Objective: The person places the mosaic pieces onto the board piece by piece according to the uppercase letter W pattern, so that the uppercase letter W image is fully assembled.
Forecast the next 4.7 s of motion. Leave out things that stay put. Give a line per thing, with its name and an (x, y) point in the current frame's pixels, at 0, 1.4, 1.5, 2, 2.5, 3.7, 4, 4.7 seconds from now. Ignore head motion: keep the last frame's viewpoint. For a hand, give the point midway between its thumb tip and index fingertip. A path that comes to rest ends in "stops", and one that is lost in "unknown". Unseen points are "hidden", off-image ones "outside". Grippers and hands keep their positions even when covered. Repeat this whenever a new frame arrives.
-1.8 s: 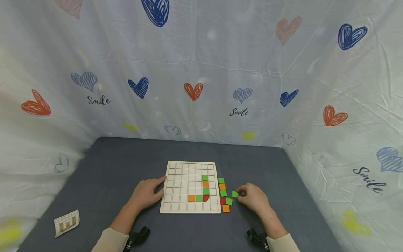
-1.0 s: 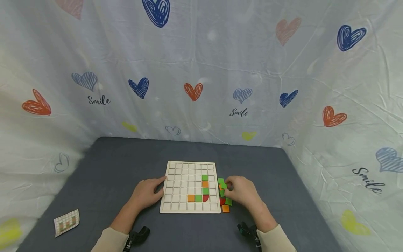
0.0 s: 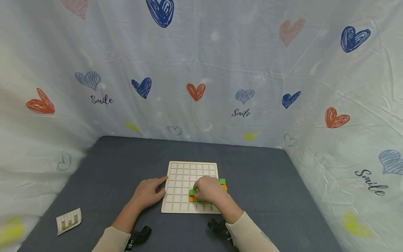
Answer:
orange square tile: (225, 188) (225, 188) (225, 188) (225, 188) (224, 188) (205, 181) (197, 184) (192, 184)
right hand: (199, 194) (213, 183) (216, 183) (225, 189) (225, 190) (206, 183) (198, 187) (193, 185)

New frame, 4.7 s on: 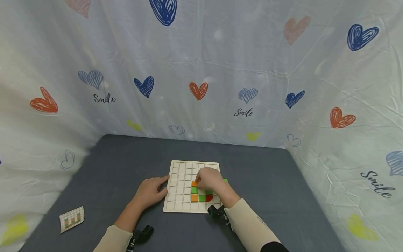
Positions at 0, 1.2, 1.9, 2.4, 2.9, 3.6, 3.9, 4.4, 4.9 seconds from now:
green square tile: (225, 181) hidden (225, 181) (218, 176) (199, 181) (187, 198) stops
right hand: (195, 185) (217, 178) (224, 182) (217, 177) (198, 183) (189, 201) (192, 201) (188, 203) (200, 201)

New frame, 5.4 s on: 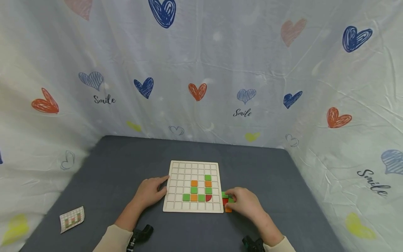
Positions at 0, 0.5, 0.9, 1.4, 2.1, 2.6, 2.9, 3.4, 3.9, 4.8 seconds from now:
red quarter-circle tile: (225, 201) (225, 200) (227, 199) (231, 197) (211, 188) (186, 190) (179, 194) stops
right hand: (223, 201) (224, 203) (227, 204) (230, 203) (212, 188) (187, 192) (180, 196) (179, 196) (178, 198) (205, 190)

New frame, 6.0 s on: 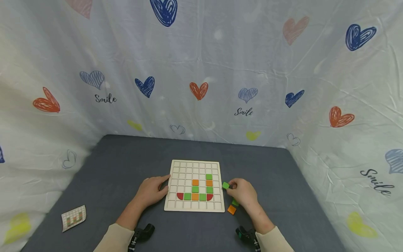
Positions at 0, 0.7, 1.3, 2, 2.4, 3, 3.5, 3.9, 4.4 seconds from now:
green square tile: (225, 185) (197, 180) (181, 189) stops
orange square tile: (232, 209) (232, 209) (232, 209) (232, 209) (232, 209) (232, 209) (231, 208) (233, 207) (224, 194)
right hand: (227, 189) (198, 182) (182, 190) (181, 190) (184, 190) (209, 200) (229, 210) (231, 211) (222, 198)

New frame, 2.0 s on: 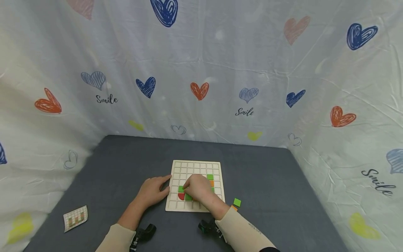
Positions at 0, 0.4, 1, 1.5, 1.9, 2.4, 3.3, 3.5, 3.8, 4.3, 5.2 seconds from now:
orange square tile: (234, 208) (234, 208) (233, 208) (233, 208) (234, 207) (225, 194) (187, 184) (184, 184) stops
right hand: (182, 190) (185, 190) (210, 200) (230, 210) (232, 211) (223, 198) (186, 186) (183, 186) (180, 185) (181, 184) (186, 179)

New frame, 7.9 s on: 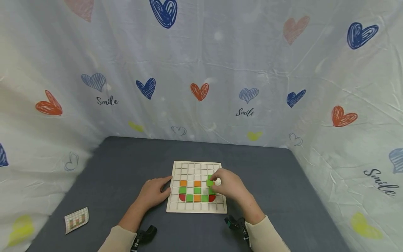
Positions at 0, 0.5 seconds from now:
green square tile: (210, 183) (189, 177)
right hand: (210, 185) (189, 178)

